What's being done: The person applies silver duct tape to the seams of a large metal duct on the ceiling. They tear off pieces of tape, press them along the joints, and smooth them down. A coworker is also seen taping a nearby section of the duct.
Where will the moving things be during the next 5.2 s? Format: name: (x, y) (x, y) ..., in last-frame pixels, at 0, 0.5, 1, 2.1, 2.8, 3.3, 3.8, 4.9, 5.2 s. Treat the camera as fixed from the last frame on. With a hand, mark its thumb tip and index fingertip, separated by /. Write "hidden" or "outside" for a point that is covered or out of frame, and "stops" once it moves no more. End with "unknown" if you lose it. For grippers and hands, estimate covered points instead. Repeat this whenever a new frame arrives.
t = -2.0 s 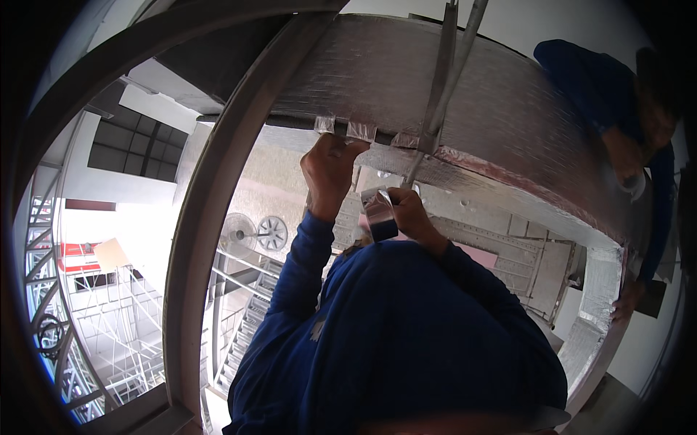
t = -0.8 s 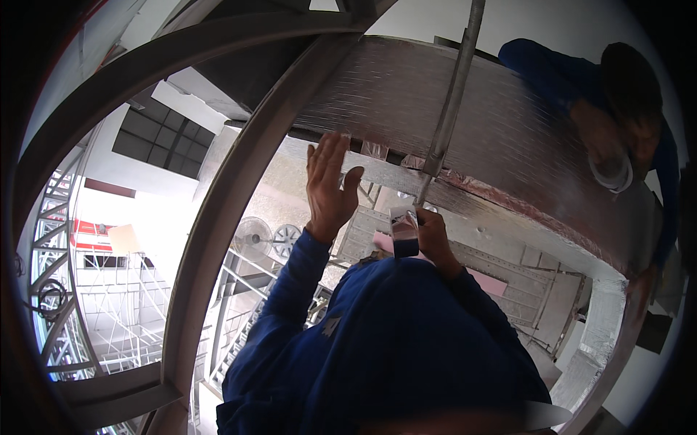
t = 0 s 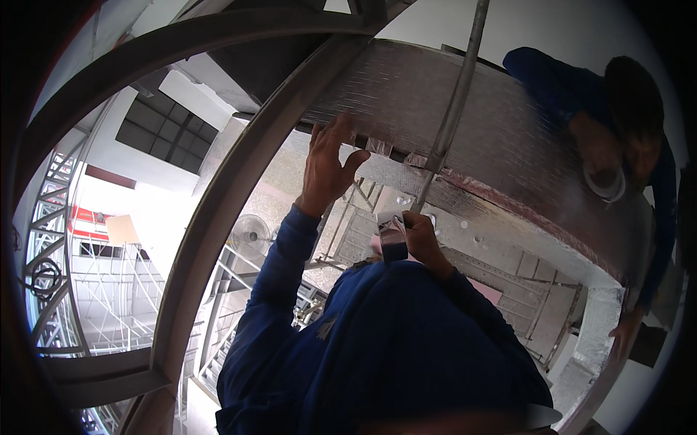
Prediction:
roll of silver foil tape: (392, 236) (392, 232) (397, 225) (398, 234) (403, 239) (401, 238) (400, 238) (408, 238) (413, 238)
left hand: (365, 150)/(356, 123) (362, 155)/(356, 129) (392, 225)/(390, 196) (382, 238)/(390, 192) (390, 244)/(412, 204) (391, 246)/(416, 208) (392, 247)/(419, 210) (395, 244)/(425, 207) (396, 245)/(425, 207)
right hand: (389, 223)/(388, 221) (392, 218)/(388, 217) (406, 214)/(407, 212) (415, 243)/(415, 209) (414, 245)/(416, 229) (412, 244)/(413, 235) (412, 247)/(413, 239) (419, 243)/(424, 233) (422, 241)/(425, 220)

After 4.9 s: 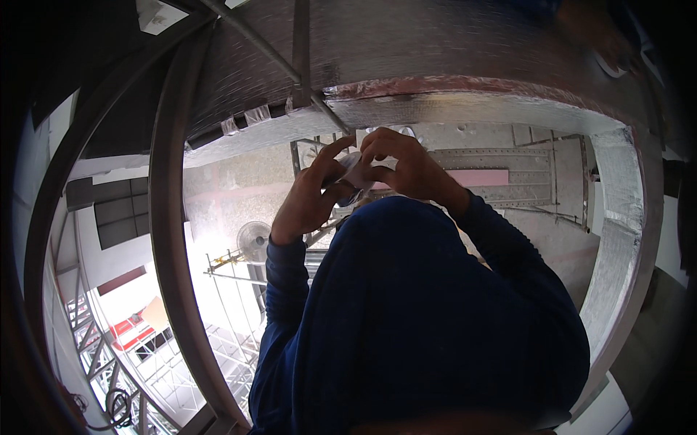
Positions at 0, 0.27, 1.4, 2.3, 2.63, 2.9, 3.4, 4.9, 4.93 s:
roll of silver foil tape: (351, 178) (357, 175) (361, 174) (362, 175) (363, 176) (364, 176) (368, 174) (370, 151) (370, 152)
left hand: (342, 191)/(348, 138) (343, 192)/(349, 138) (349, 188)/(353, 142) (354, 176)/(360, 151) (358, 177)/(361, 150) (358, 178)/(361, 151) (362, 173)/(364, 147) (369, 160)/(350, 135) (367, 160)/(349, 136)
right hand: (366, 177)/(364, 164) (370, 171)/(363, 148) (375, 169)/(373, 149) (370, 164)/(370, 162) (372, 164)/(371, 161) (373, 161)/(371, 159) (376, 158)/(374, 157) (379, 172)/(380, 162) (380, 171)/(381, 163)

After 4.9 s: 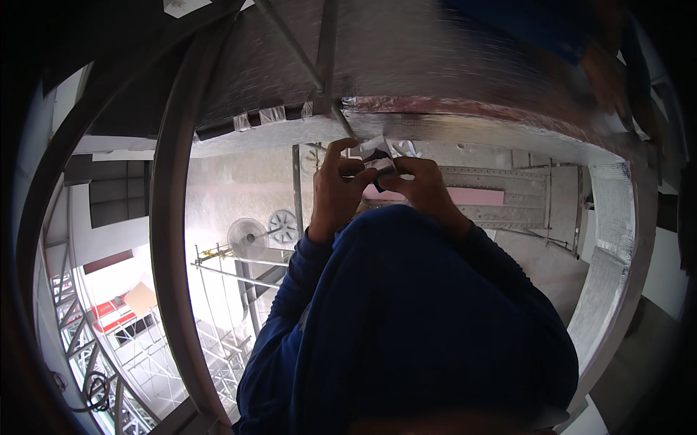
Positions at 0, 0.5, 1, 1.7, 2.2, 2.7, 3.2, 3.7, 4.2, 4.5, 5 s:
roll of silver foil tape: (377, 163) (385, 161) (385, 163) (385, 163) (384, 188) (388, 182) (395, 178) stops
left hand: (373, 171)/(358, 146) (369, 165)/(367, 152) (362, 164)/(363, 159) (361, 162)/(365, 158) (373, 172)/(377, 169) (382, 170)/(386, 166) (385, 167)/(391, 153) (381, 164)/(385, 157) (377, 161)/(384, 157) (378, 161)/(382, 157) (387, 172)/(376, 140)
right hand: (384, 183)/(385, 175) (378, 186)/(385, 176) (372, 185)/(381, 178) (371, 186)/(379, 178) (379, 156)/(380, 176) (389, 154)/(383, 170) (400, 153)/(392, 168) stops

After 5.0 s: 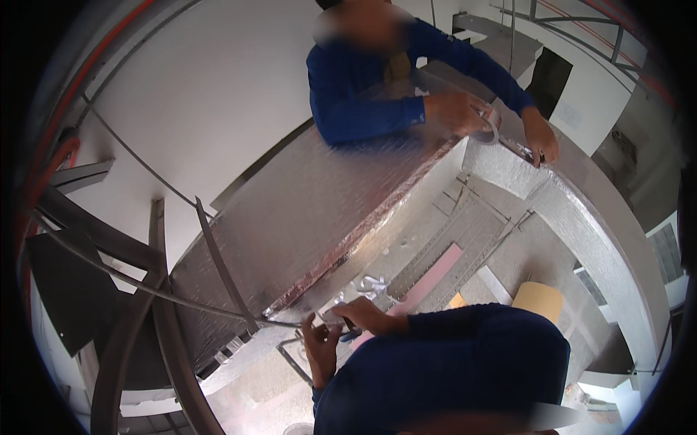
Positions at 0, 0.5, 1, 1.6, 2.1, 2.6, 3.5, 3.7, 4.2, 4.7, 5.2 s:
left hand: (337, 328)/(314, 314) (336, 331)/(320, 317) (338, 330)/(326, 318) (334, 329)/(339, 331) (334, 334)/(334, 331) (339, 333)/(338, 330) (340, 325)/(338, 331) (339, 325)/(340, 330) (340, 333)/(345, 332) (326, 325)/(322, 319) (336, 323)/(331, 319)
right hand: (334, 312)/(338, 320) (334, 308)/(344, 324) (336, 306)/(348, 325) (339, 299)/(348, 322) (347, 301)/(344, 300) (339, 308)/(334, 299) (339, 311)/(342, 308) (340, 309)/(341, 307) (347, 319)/(344, 316) (349, 320)/(352, 319) (341, 321)/(350, 315)

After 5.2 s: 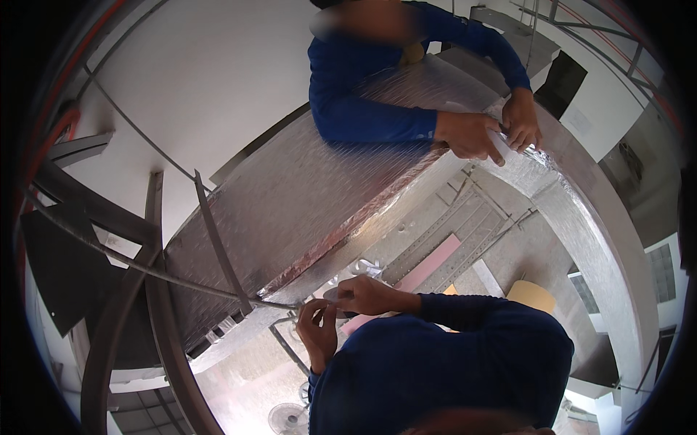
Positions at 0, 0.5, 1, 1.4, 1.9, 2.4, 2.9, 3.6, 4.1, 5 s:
roll of silver foil tape: (340, 301) (339, 300) (337, 301) (338, 301) (336, 301) (336, 300) (344, 303) (356, 307) (336, 308) (302, 342)
left hand: (331, 307)/(326, 303) (331, 306)/(327, 303) (330, 306)/(327, 304) (330, 307)/(328, 305) (330, 308)/(323, 301) (324, 342)/(291, 291) (314, 377)/(310, 286) (363, 294)/(351, 273) (322, 319)/(316, 307) (300, 342)/(287, 329)
right hand: (336, 305)/(346, 300) (337, 306)/(345, 302) (337, 306)/(345, 301) (337, 307)/(346, 302) (336, 306)/(342, 300) (336, 304)/(344, 300) (338, 303)/(346, 301) (345, 307)/(350, 301) (336, 312)/(341, 307) (303, 338)/(309, 335)

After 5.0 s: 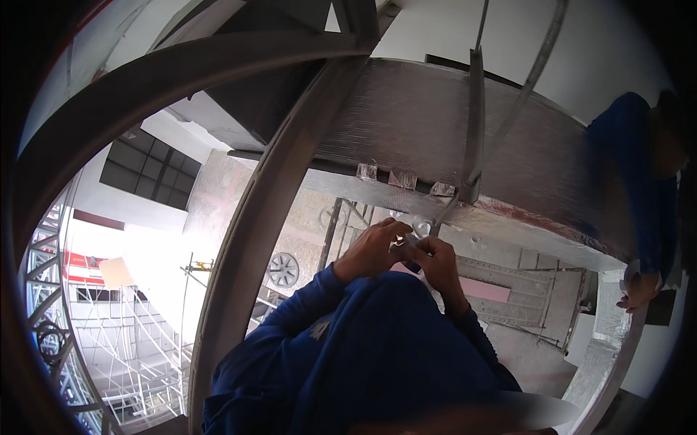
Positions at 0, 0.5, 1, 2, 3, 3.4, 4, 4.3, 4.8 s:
roll of silver foil tape: (408, 252) (402, 250) (395, 252) (405, 264) (384, 249) (374, 243) (379, 252) (382, 253) (384, 242)
left hand: (412, 252)/(412, 231) (392, 233)/(394, 212) (380, 240)/(381, 230) (349, 271)/(346, 214) (338, 221)/(338, 215) (349, 226)/(359, 214) (361, 241)/(376, 224) (363, 241)/(379, 224) (366, 232)/(377, 209)
right hand: (410, 250)/(413, 252) (399, 243)/(402, 244) (395, 253)/(400, 253) (404, 264)/(414, 268) (381, 249)/(388, 251) (371, 243)/(376, 247) (379, 239)/(379, 244) (383, 239)/(380, 240) (386, 229)/(381, 228)

